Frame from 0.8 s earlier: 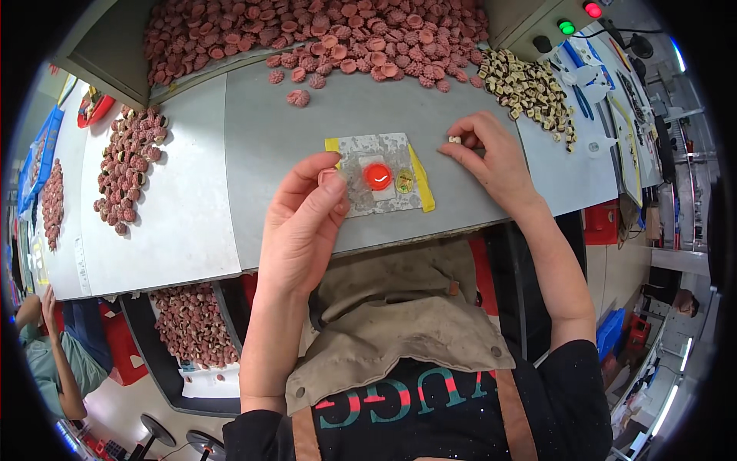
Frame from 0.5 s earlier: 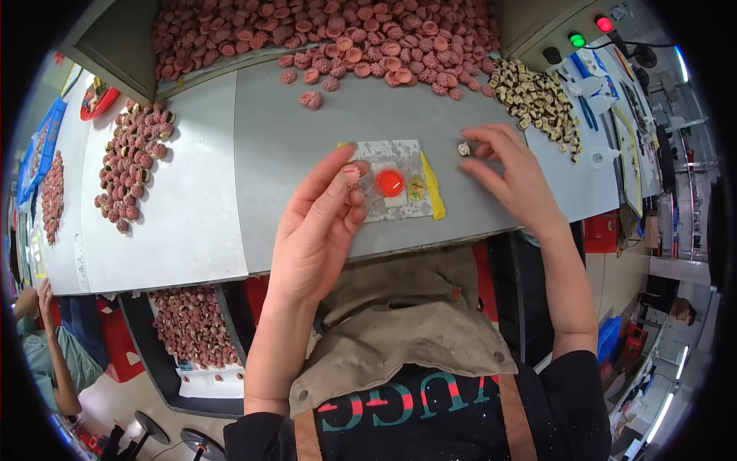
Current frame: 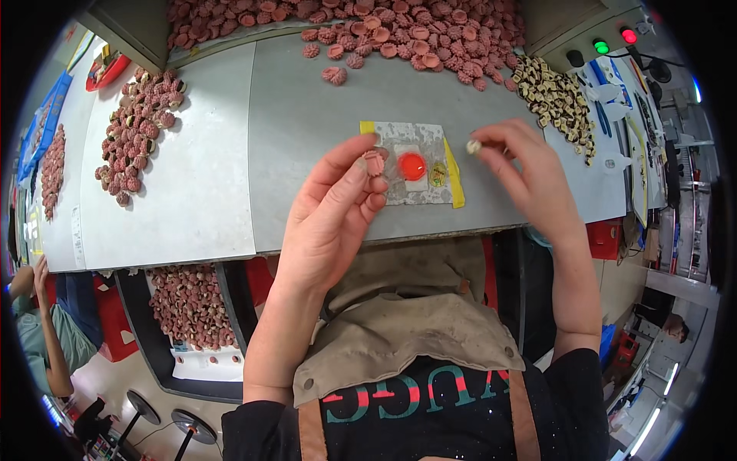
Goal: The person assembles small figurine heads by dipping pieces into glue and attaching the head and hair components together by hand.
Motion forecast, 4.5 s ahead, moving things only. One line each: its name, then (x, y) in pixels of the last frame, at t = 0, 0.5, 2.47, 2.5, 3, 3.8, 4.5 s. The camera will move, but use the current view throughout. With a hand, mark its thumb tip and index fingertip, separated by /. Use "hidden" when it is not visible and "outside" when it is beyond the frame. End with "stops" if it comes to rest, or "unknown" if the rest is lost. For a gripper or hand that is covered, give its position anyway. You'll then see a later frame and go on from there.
pink textured hair cap: (374, 163) (376, 160) (420, 187) (418, 188) hidden hidden hidden
cream and brown figurine head: (473, 146) (411, 169) (428, 189) (426, 189) hidden hidden hidden
cream and brown figurine head: hidden hidden hidden hidden hidden (533, 92) (519, 138)
left hand: (352, 169)/(369, 136) (357, 169)/(370, 139) (429, 203)/(401, 148) (428, 204)/(400, 150) (278, 126)/(274, 106) (364, 88)/(363, 73) (347, 63)/(342, 65)
right hand: (490, 156)/(484, 141) (426, 175)/(419, 159) (418, 199)/(428, 175) (420, 199)/(429, 176) (481, 185)/(488, 153) (538, 98)/(539, 89) (513, 146)/(523, 133)

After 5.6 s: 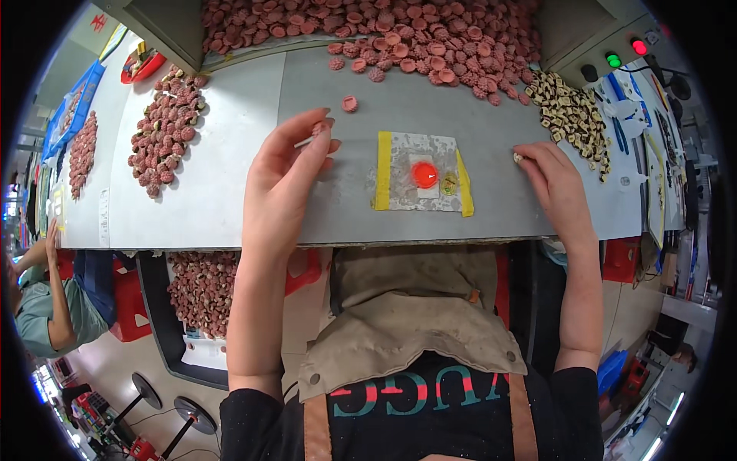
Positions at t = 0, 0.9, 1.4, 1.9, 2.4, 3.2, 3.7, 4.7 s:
pink textured hair cap: (319, 129) (375, 176) (385, 177) (406, 174) hidden hidden hidden hidden
cream and brown figurine head: (517, 157) (415, 176) (421, 176) (414, 176) (428, 203) hidden hidden hidden
left hand: (324, 135)/(323, 116) (346, 178)/(369, 154) (360, 179)/(377, 156) (393, 180)/(398, 163) (416, 203)/(397, 158) (288, 140)/(288, 108) (367, 118)/(365, 119) (455, 73)/(456, 70)
right hand: (528, 162)/(524, 150) (428, 184)/(423, 170) (434, 185)/(429, 168) (424, 187)/(421, 164) (411, 216)/(415, 182) (524, 147)/(529, 129) (543, 95)/(538, 79) (540, 111)/(535, 97)

